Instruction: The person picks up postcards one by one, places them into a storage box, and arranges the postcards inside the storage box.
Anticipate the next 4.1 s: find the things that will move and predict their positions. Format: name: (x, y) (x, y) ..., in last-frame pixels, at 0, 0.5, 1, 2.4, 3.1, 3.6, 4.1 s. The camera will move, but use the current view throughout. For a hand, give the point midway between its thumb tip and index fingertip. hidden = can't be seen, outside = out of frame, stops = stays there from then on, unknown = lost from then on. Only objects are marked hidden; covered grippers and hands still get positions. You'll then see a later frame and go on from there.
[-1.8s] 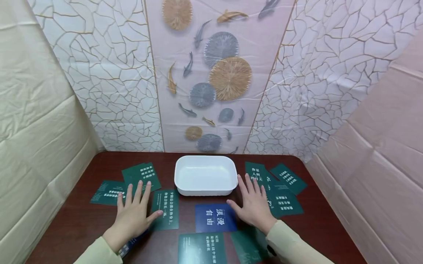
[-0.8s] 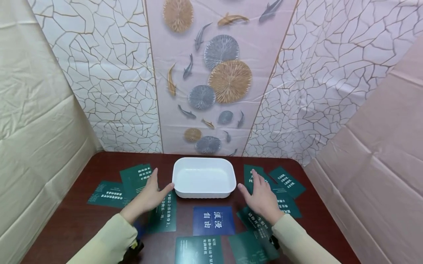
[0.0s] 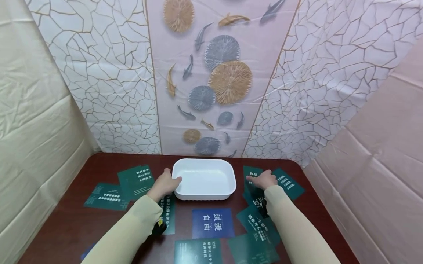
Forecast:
green postcard with three short lines of large text: (252, 178) (253, 178) (253, 177) (253, 165) (213, 173) (209, 182) (208, 184)
right hand: (262, 174) (261, 180) (261, 180) (265, 163) (224, 164) (217, 172) (216, 176)

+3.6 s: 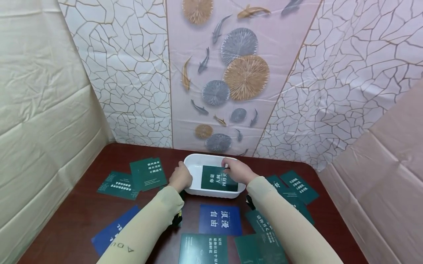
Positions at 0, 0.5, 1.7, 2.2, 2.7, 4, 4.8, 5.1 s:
right hand: (227, 169) (226, 174) (225, 176) (225, 176) (234, 164) (308, 188) stops

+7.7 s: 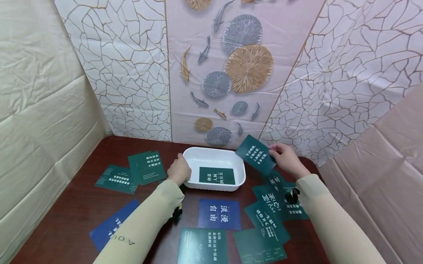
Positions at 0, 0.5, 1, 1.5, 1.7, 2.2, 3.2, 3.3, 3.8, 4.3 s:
green postcard with four lines of text: (256, 155) (228, 156) (220, 167) (218, 173) (218, 173) stops
right hand: (272, 149) (243, 148) (233, 158) (229, 165) (229, 166) (227, 168) (226, 170) (226, 170) (234, 153) (279, 170)

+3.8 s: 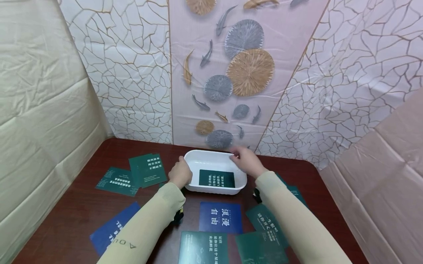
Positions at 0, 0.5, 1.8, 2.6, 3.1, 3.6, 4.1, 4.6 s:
green postcard with three lines of text and fine print: (298, 197) (298, 197) (295, 205) (294, 205) (297, 203) (300, 201) (291, 183) (256, 158)
right hand: (235, 156) (280, 173) (294, 198) (295, 198) (300, 196) (306, 187) (294, 167) (264, 147)

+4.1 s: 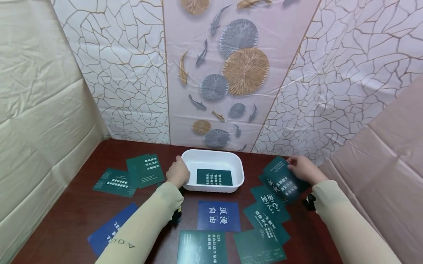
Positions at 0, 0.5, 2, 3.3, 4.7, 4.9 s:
green postcard with three lines of text and fine print: (286, 179) (250, 155) (216, 173) (212, 177) stops
right hand: (290, 164) (260, 145) (216, 163) (217, 172) (239, 149) (255, 151)

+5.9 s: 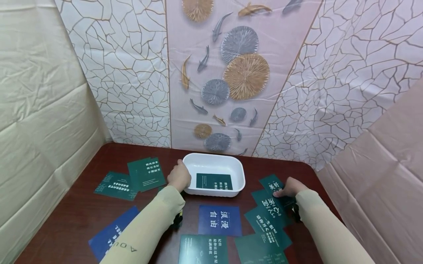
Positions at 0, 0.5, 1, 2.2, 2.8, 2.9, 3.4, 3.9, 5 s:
green postcard with four large characters: (278, 190) (278, 190) (278, 190) (280, 189) (280, 188) (280, 187) (277, 180) (264, 165) (218, 171)
right hand: (281, 192) (282, 192) (284, 190) (289, 186) (291, 180) (291, 179) (285, 170) (274, 156) (224, 161)

